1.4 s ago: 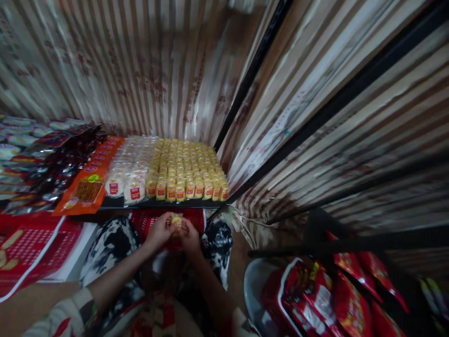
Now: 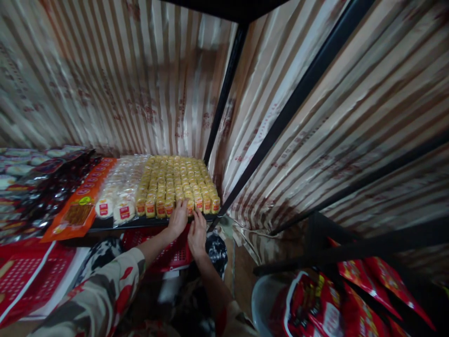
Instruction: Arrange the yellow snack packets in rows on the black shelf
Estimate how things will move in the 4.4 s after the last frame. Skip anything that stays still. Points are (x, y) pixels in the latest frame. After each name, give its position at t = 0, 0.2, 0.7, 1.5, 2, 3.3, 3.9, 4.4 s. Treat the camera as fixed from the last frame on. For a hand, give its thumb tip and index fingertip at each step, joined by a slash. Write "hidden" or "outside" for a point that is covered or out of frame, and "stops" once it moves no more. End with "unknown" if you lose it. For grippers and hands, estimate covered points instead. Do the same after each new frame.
left hand: (186, 208)/(189, 199) (185, 209)/(188, 196) (187, 213)/(190, 205) (184, 216)/(187, 210) (154, 209)/(146, 195) (169, 226)/(174, 211) (166, 233)/(173, 223) (131, 249)/(144, 238)
right hand: (195, 223)/(193, 210) (194, 217)/(196, 206) (192, 212)/(196, 200) (192, 205)/(198, 195) (190, 200)/(195, 190) (191, 202)/(199, 192) (183, 229)/(187, 217) (160, 241)/(161, 228)

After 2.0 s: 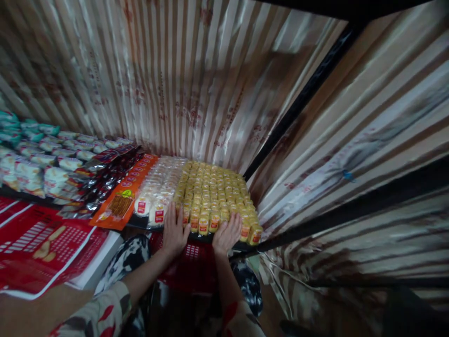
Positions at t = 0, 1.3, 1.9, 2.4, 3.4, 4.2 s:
left hand: (187, 224)/(183, 208) (199, 248)/(207, 232) (196, 256)/(205, 246) (159, 262)/(173, 254) (132, 213)/(141, 203) (137, 205)/(144, 198)
right hand: (227, 224)/(233, 214) (229, 228)/(239, 218) (216, 259)/(221, 244) (188, 264)/(191, 248) (149, 229)/(147, 215) (141, 210)/(148, 197)

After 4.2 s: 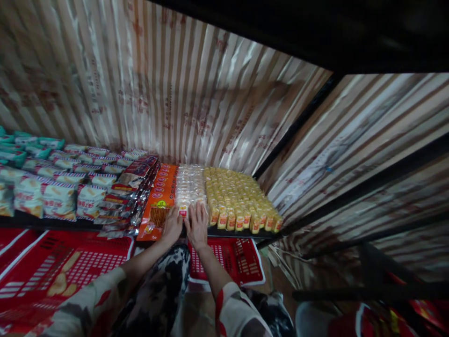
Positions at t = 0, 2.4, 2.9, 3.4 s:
left hand: (179, 215)/(180, 208) (180, 180)/(182, 178) unknown

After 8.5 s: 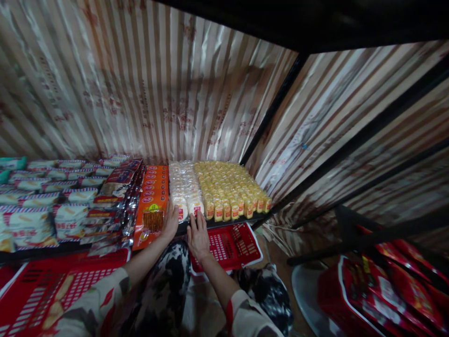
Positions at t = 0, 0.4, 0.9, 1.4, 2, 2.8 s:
left hand: (176, 205)/(176, 200) (178, 208)/(176, 201) (178, 208)/(174, 198) (159, 212)/(155, 201) (158, 214)/(156, 205) (158, 215)/(157, 206)
right hand: (190, 227)/(191, 214) (191, 226)/(191, 213) (190, 224)/(190, 215) (162, 205)/(159, 194) (147, 190)/(148, 181) (148, 187)/(151, 181)

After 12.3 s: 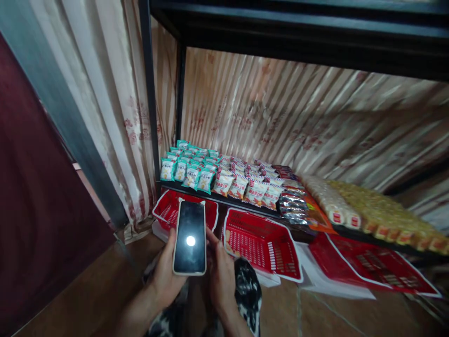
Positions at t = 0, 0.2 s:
smartphone in a white case: (190, 237) (197, 211)
left hand: (179, 231)/(197, 233) (187, 206)/(202, 208)
right hand: (217, 240)/(204, 230) (217, 216)/(210, 208)

